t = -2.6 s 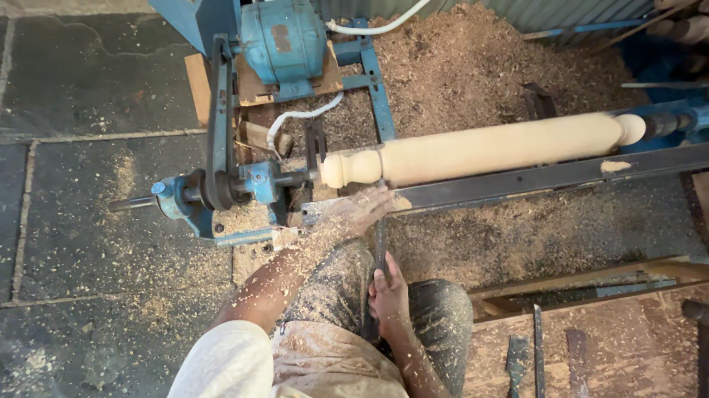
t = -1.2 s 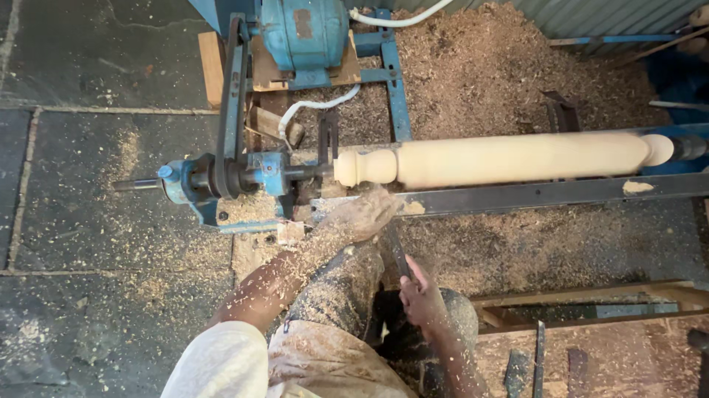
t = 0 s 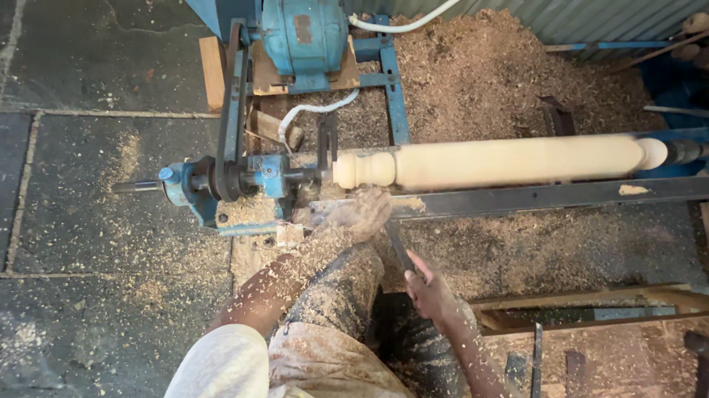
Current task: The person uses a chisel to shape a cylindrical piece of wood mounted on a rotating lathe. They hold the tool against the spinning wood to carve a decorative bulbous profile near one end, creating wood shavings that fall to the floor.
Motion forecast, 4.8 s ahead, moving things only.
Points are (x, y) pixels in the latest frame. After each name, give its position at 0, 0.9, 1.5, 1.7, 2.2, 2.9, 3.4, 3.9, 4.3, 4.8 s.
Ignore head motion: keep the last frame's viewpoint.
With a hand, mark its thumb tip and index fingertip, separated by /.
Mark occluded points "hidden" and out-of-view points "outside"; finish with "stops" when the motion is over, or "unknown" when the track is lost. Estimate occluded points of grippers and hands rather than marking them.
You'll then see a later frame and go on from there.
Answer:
narrow steel turning gouge: (403, 254) (405, 247) (419, 241) (410, 250) (381, 257) (392, 254) (382, 255) (385, 258) (391, 257) (394, 258)
left hand: (366, 222)/(376, 199) (382, 211)/(382, 208) (383, 219)/(382, 200) (377, 222)/(386, 204) (383, 216)/(394, 203) (367, 218)/(384, 204) (378, 219)/(391, 205) (372, 220)/(385, 204) stops
right hand: (406, 276)/(406, 254) (409, 268)/(409, 244) (430, 256)/(423, 236) (425, 275)/(424, 255) (376, 283)/(385, 261) (395, 282)/(403, 261) (378, 284)/(385, 263) (384, 285)/(389, 259) (391, 282)/(395, 258) (395, 279)/(400, 255)

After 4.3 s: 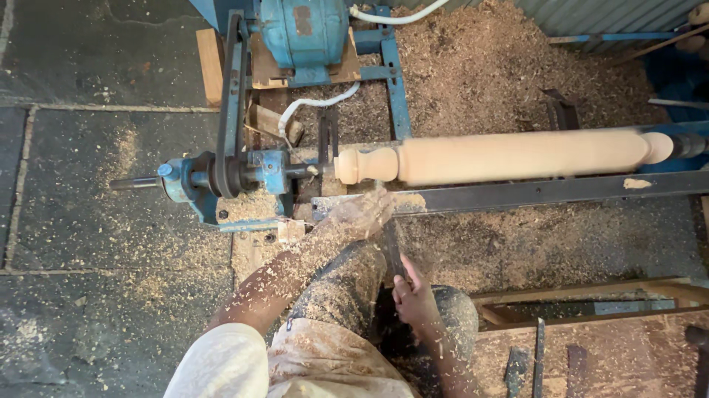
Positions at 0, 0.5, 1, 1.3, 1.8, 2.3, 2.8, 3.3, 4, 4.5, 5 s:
narrow steel turning gouge: (394, 254) (397, 255) (398, 251) (402, 251) (407, 244) (411, 241) (386, 259) (384, 256) (385, 256) (380, 256) (373, 255)
left hand: (370, 217)/(385, 202) (373, 215)/(384, 201) (369, 215)/(380, 201) (373, 212)/(384, 197) (371, 217)/(375, 199) (376, 218)/(379, 197) (356, 219)/(374, 206) stops
right hand: (395, 279)/(399, 255) (399, 276)/(403, 252) (403, 274)/(405, 250) (407, 272)/(408, 248) (417, 267)/(415, 243) (424, 258)/(420, 237) (388, 278)/(391, 256) (386, 277)/(390, 253) (386, 275)/(390, 254) (380, 279)/(386, 255) (372, 276)/(380, 255)

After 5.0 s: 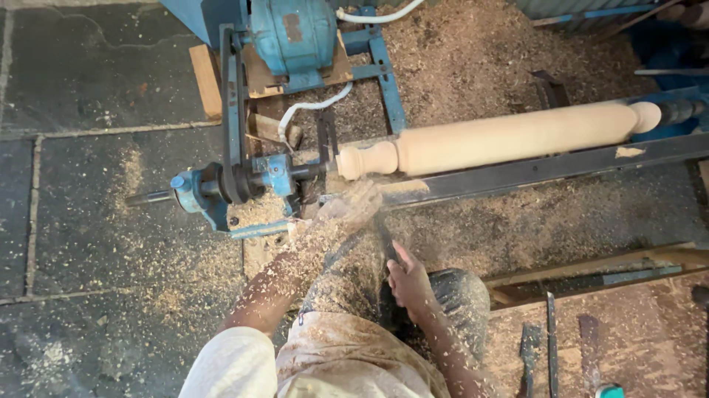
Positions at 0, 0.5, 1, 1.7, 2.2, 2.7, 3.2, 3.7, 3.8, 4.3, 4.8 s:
narrow steel turning gouge: (388, 245) (385, 244) (384, 243) (405, 240) (392, 244) (384, 243) (393, 242) (404, 244) (399, 244) (382, 249) (376, 248)
right hand: (389, 265)/(395, 244) (384, 264)/(389, 243) (378, 265)/(386, 245) (409, 256)/(410, 234) (389, 270)/(396, 250) (381, 271)/(388, 250) (395, 268)/(401, 247) (412, 266)/(408, 244) (405, 266)/(404, 244) (383, 272)/(386, 249) (374, 273)/(380, 251)

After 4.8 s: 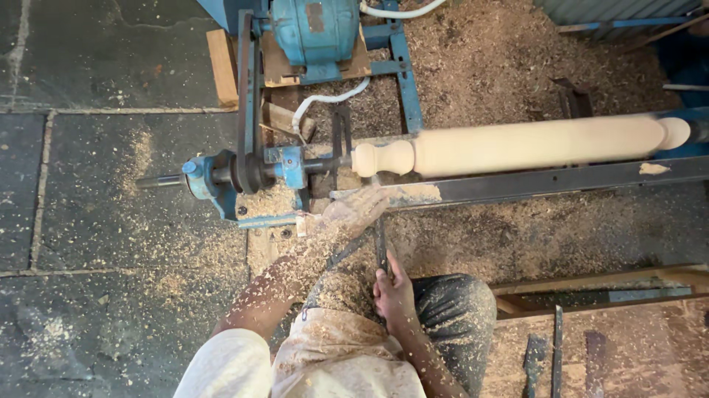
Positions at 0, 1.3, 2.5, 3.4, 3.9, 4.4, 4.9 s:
narrow steel turning gouge: (381, 248) (487, 352) stops
wide flat chisel: (533, 365) (537, 360) (388, 230) (384, 235) (374, 242) (361, 248) (351, 246)
left hand: (368, 213)/(385, 198) (331, 249)/(315, 224) (355, 236)/(376, 217) (368, 238)/(372, 214) (368, 234)/(369, 211) (362, 225)/(362, 207) (358, 220)/(358, 205)
right hand: (377, 273)/(384, 251) (512, 370)/(511, 372) (405, 263)/(407, 246) (397, 275)/(406, 254) (375, 281)/(390, 262) (354, 278)/(373, 260) (336, 278)/(359, 260)

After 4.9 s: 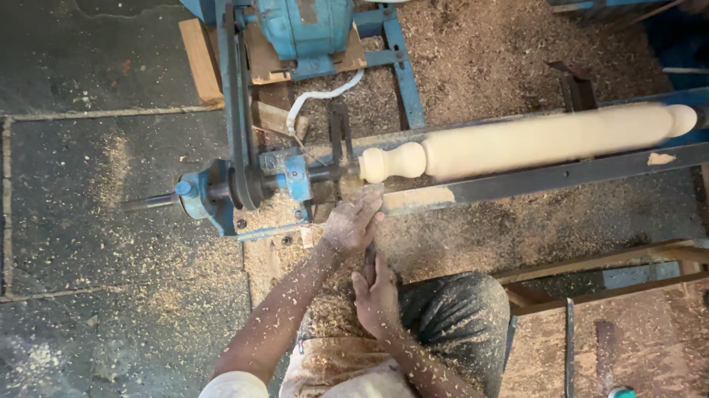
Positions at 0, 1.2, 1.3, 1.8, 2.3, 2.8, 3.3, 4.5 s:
wide flat chisel: (371, 243) (394, 231) (396, 230) (407, 222) (409, 227) (403, 230) (396, 238) (373, 247)
left hand: (379, 217)/(378, 201) (381, 231)/(386, 205) (382, 233)/(388, 206) (377, 235)/(391, 210) (377, 235)/(391, 209) (384, 234)/(391, 204) (385, 230)/(387, 202) (378, 219)/(381, 198)
right hand: (357, 277)/(377, 255) (405, 276)/(410, 249) (411, 273)/(415, 245) (431, 259)/(427, 234) (428, 260)/(429, 231) (416, 274)/(421, 247) (397, 279)/(409, 249) (363, 278)/(377, 260)

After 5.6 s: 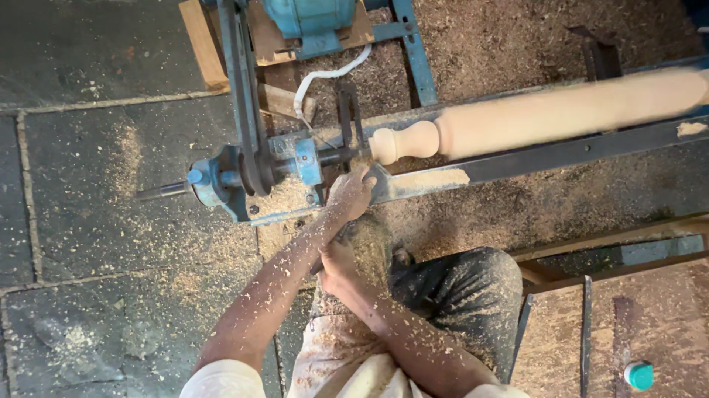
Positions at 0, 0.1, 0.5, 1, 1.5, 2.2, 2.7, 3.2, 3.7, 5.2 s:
wide flat chisel: (360, 208) (361, 207) (366, 207) (383, 214) (395, 207) (404, 207) (384, 214) (374, 213) (367, 207) (366, 188)
right hand: (315, 228)/(315, 231) (317, 227)/(316, 231) (329, 246)/(330, 239) (361, 260)/(369, 254) (391, 265)/(395, 258) (414, 260)/(411, 240) (367, 263)/(376, 255) (342, 258)/(352, 252) (327, 239)/(323, 240) (321, 230)/(314, 231)

